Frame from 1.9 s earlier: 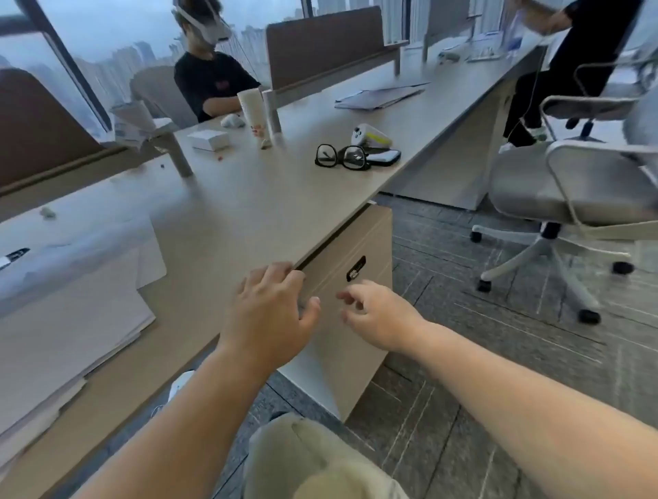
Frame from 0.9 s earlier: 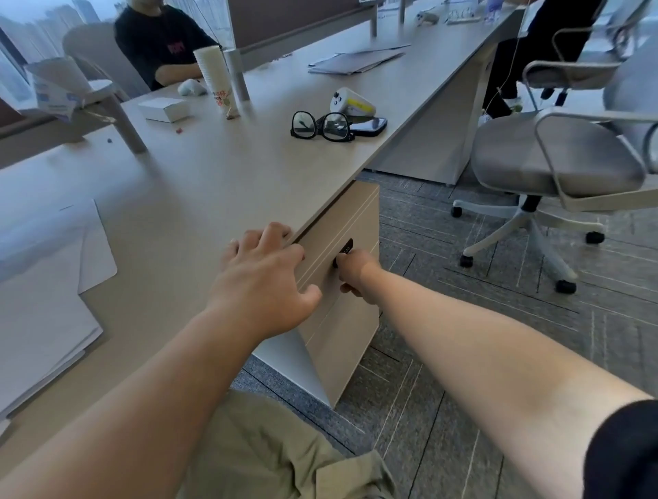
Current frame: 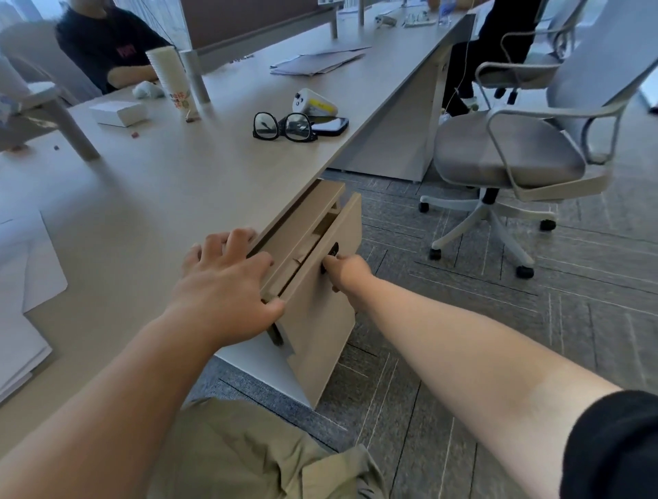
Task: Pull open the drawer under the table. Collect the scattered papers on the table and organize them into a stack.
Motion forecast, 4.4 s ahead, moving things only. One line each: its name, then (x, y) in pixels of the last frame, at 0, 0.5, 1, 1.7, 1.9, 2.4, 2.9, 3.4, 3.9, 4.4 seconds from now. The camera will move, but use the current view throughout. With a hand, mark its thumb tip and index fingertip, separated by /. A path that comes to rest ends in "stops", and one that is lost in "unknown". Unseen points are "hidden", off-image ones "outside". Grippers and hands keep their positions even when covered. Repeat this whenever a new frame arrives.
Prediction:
light wooden drawer: (319, 265) (357, 288) (384, 298) (387, 300) (392, 300) (382, 322) (382, 322) hidden hidden hidden
stack of white papers: hidden hidden hidden hidden hidden hidden (22, 361) (22, 361) (32, 377) outside
left hand: (285, 298)/(271, 269) (288, 299)/(270, 261) (282, 299)/(265, 265) (289, 297)/(269, 264) (295, 296)/(277, 248) (211, 296)/(188, 240) outside outside outside outside
right hand: (329, 259)/(328, 259) (421, 290)/(421, 302) (495, 311)/(489, 322) (502, 317)/(505, 326) (516, 293)/(520, 309) (343, 220)/(352, 232) outside outside outside outside

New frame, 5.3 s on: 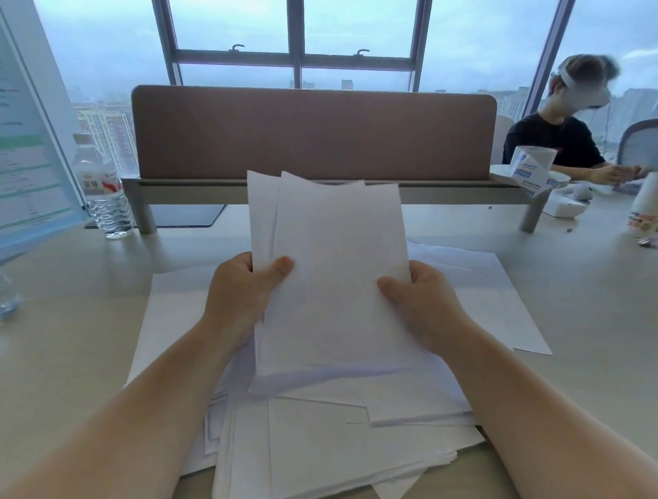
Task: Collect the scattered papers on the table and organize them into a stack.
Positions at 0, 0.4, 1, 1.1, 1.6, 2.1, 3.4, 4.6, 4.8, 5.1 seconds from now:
stack of white papers: (334, 278) (350, 250) (412, 221) (411, 229) (364, 233) (363, 251) (380, 237) (323, 277) (376, 202) (381, 228)
left hand: (289, 257)/(285, 270) (263, 256)/(270, 272) (314, 309)/(273, 300) (327, 325)/(278, 301) (349, 324)/(362, 306) (298, 285)/(280, 310) (293, 277)/(285, 290) (295, 266)/(299, 256) (274, 244)/(309, 262) (320, 290)/(330, 298)
right hand: (377, 282)/(380, 278) (425, 260)/(419, 267) (432, 270)/(432, 254) (424, 275)/(425, 261) (402, 273)/(401, 260) (413, 269)/(407, 264) (415, 283)/(407, 264) (374, 298)/(373, 286) (414, 267)/(410, 254) (412, 277)/(410, 264)

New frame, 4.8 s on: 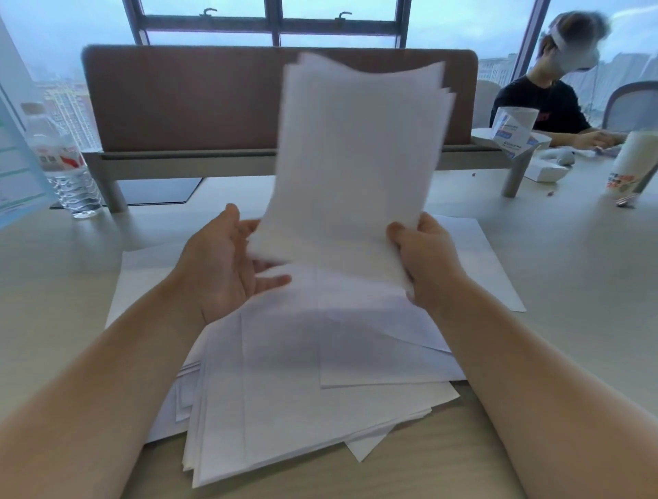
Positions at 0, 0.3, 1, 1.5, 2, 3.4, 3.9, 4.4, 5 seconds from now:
stack of white papers: (355, 170) (361, 196) (345, 186) (336, 189) (303, 186) (311, 236) (304, 241) (294, 237) (308, 243)
white paper sheet: (375, 314) (375, 314) (303, 309) (243, 148) hidden hidden hidden hidden hidden
bunch of white sheets: (478, 262) (478, 262) (478, 262) (478, 262) (478, 262) (437, 203) (474, 148) (457, 159) (366, 232)
left hand: (243, 212)/(281, 229) (293, 257)/(305, 265) (284, 248)/(286, 251) (251, 230)/(255, 226) (273, 229)/(269, 220) (276, 245)/(271, 246) (271, 246)/(267, 240) (262, 246)/(260, 243) (273, 243)/(273, 245)
right hand: (390, 231)/(385, 217) (388, 241)/(386, 228) (381, 233)/(374, 219) (385, 235)/(384, 230) (362, 241)/(365, 206) (472, 219)/(492, 194) (539, 173)/(580, 156) (501, 219)/(525, 211) (370, 265)/(376, 242)

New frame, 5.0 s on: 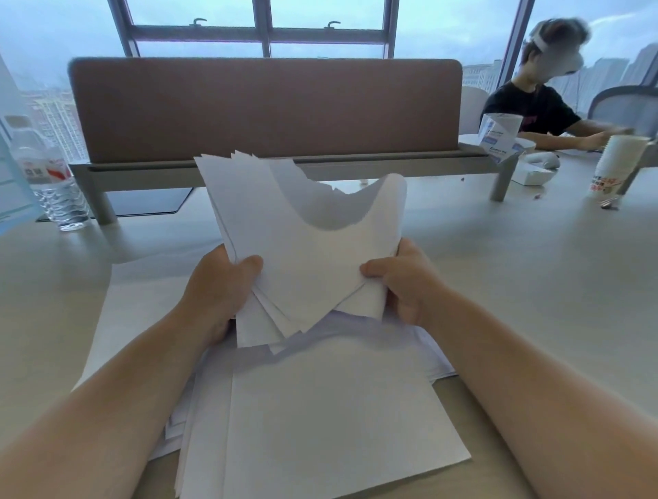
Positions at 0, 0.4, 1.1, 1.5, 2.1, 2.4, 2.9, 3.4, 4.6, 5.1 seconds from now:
stack of white papers: (298, 252) (274, 216) (306, 240) (315, 251) (311, 177) (310, 196) (282, 197) (246, 213) (254, 225) (218, 217)
bunch of white sheets: (355, 242) (438, 183) hidden hidden hidden hidden hidden hidden hidden hidden
bunch of white sheets: (339, 417) (339, 417) (339, 417) (339, 417) (339, 417) (339, 417) (339, 417) (339, 417) (317, 388) (358, 319)
left hand: (263, 254)/(263, 255) (247, 244)/(240, 240) (257, 242)/(256, 244) (276, 267)/(273, 251) (250, 211)/(242, 194) (258, 218)/(248, 210) (227, 221)/(235, 220) (209, 237)/(210, 233) (225, 247)/(227, 248) (198, 246)/(195, 241)
right hand: (361, 273)/(366, 250) (434, 214)/(438, 201) (364, 259)/(399, 219) (359, 255)/(385, 227) (389, 215)/(399, 195) (383, 225)/(383, 186) (385, 227)/(379, 206) (342, 342)/(371, 285) (357, 273)/(372, 277) (385, 259)/(396, 267)

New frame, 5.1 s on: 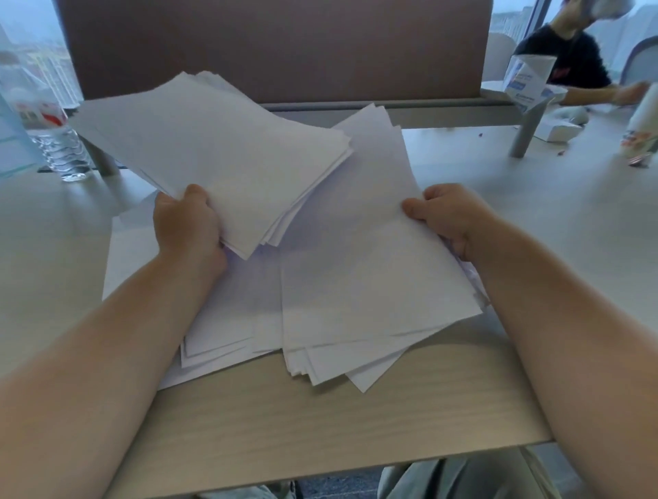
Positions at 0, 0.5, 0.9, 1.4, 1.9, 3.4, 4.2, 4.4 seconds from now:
stack of white papers: (221, 159) (242, 163) (279, 181) (259, 172) (219, 159) (344, 185) (285, 173) (275, 175)
bunch of white sheets: (370, 252) (364, 272) (364, 287) (357, 301) (379, 219) hidden hidden hidden
left hand: (201, 190)/(199, 185) (205, 187)/(204, 183) (239, 195)/(242, 195) (225, 192)/(226, 191) (187, 189)/(182, 185) (286, 210)/(291, 208) (244, 195)/(244, 189) (235, 197)/(232, 194)
right hand: (396, 208)/(407, 218) (419, 215)/(432, 227) (377, 259)/(411, 247) (378, 240)/(385, 227) (420, 201)/(422, 210) (410, 200)/(406, 196) (409, 177)/(393, 189) (412, 178)/(392, 196)

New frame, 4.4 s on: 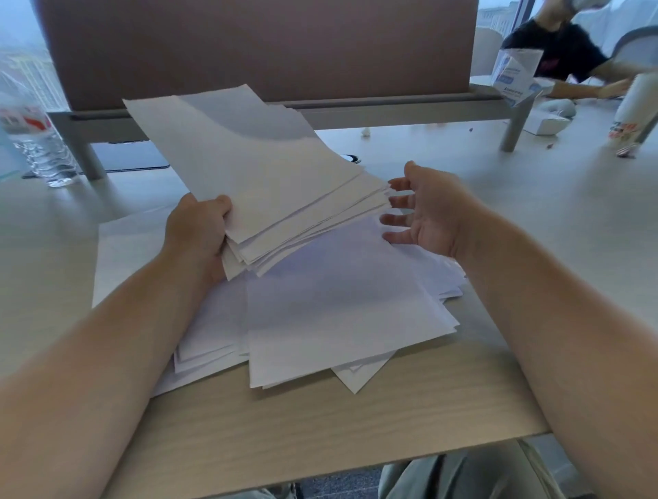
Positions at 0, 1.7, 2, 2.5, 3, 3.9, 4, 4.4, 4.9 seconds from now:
stack of white papers: (265, 175) (230, 159) (300, 186) (325, 191) (262, 170) (209, 152) (194, 154) (205, 153) (333, 230)
white paper sheet: (344, 298) (392, 158) (344, 196) hidden hidden hidden hidden hidden hidden
few white sheets: hidden (329, 327) (329, 327) (329, 327) (329, 327) (378, 187) (391, 177) (383, 158) hidden
left hand: (226, 198)/(222, 195) (205, 189)/(203, 184) (265, 196)/(273, 186) (272, 208)/(276, 197) (229, 197)/(222, 186) (181, 197)/(172, 185) (174, 200)/(161, 191) (193, 193)/(186, 183) (285, 214)/(284, 214)
right hand: (403, 174)/(384, 193) (440, 192)/(431, 187) (403, 190)/(403, 186) (400, 176)/(403, 170) (389, 186)/(372, 199) (427, 187)/(427, 196) (432, 180)/(435, 189) (430, 166)/(429, 184) (375, 191)/(392, 212)

